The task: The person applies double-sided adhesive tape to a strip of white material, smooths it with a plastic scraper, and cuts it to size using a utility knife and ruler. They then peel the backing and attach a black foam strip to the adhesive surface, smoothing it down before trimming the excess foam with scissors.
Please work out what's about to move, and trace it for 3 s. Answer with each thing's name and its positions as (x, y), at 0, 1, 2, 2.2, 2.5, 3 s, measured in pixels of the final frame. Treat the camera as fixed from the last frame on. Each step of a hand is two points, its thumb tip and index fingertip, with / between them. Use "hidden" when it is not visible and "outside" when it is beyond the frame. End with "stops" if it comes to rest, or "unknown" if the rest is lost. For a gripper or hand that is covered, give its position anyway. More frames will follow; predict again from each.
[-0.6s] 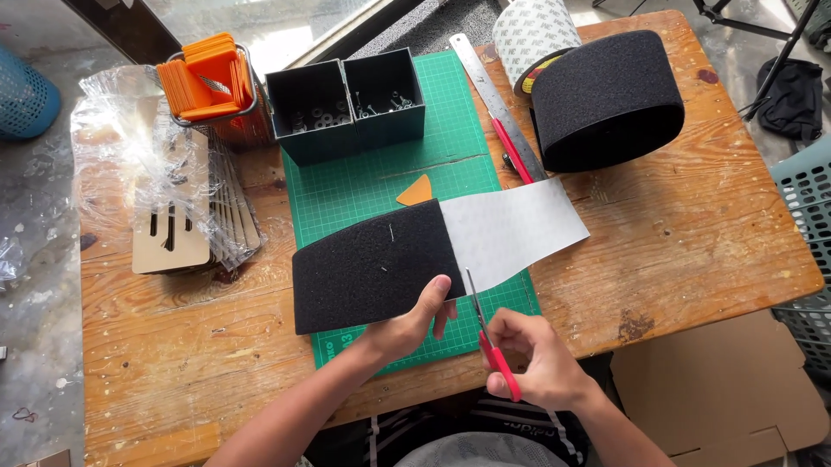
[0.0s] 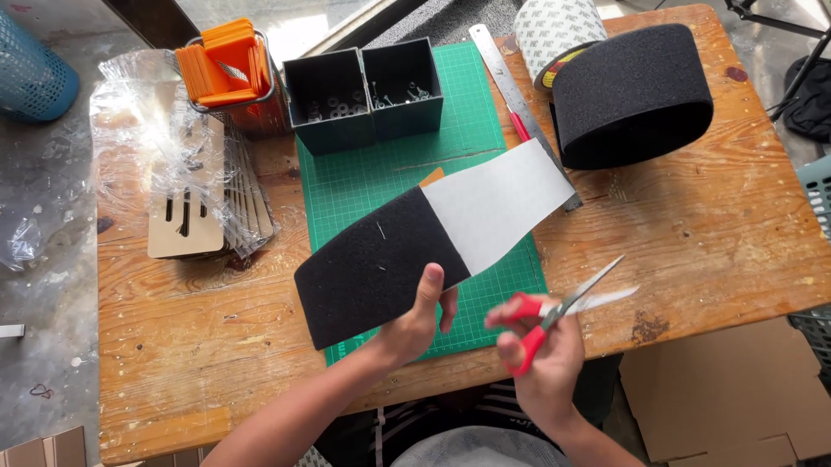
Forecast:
black foam strip with white backing: (418, 244) (433, 267) (403, 227) stops
red-handled scissors: (551, 319) (513, 142) (494, 276) stops
left hand: (435, 268)/(444, 327) (440, 265)/(439, 261) (424, 218)/(421, 231) (424, 219)/(422, 231) (426, 223)/(428, 230) (428, 227)/(429, 232)
right hand: (500, 336)/(511, 310) (477, 173)/(485, 164) (485, 326)/(487, 274) stops

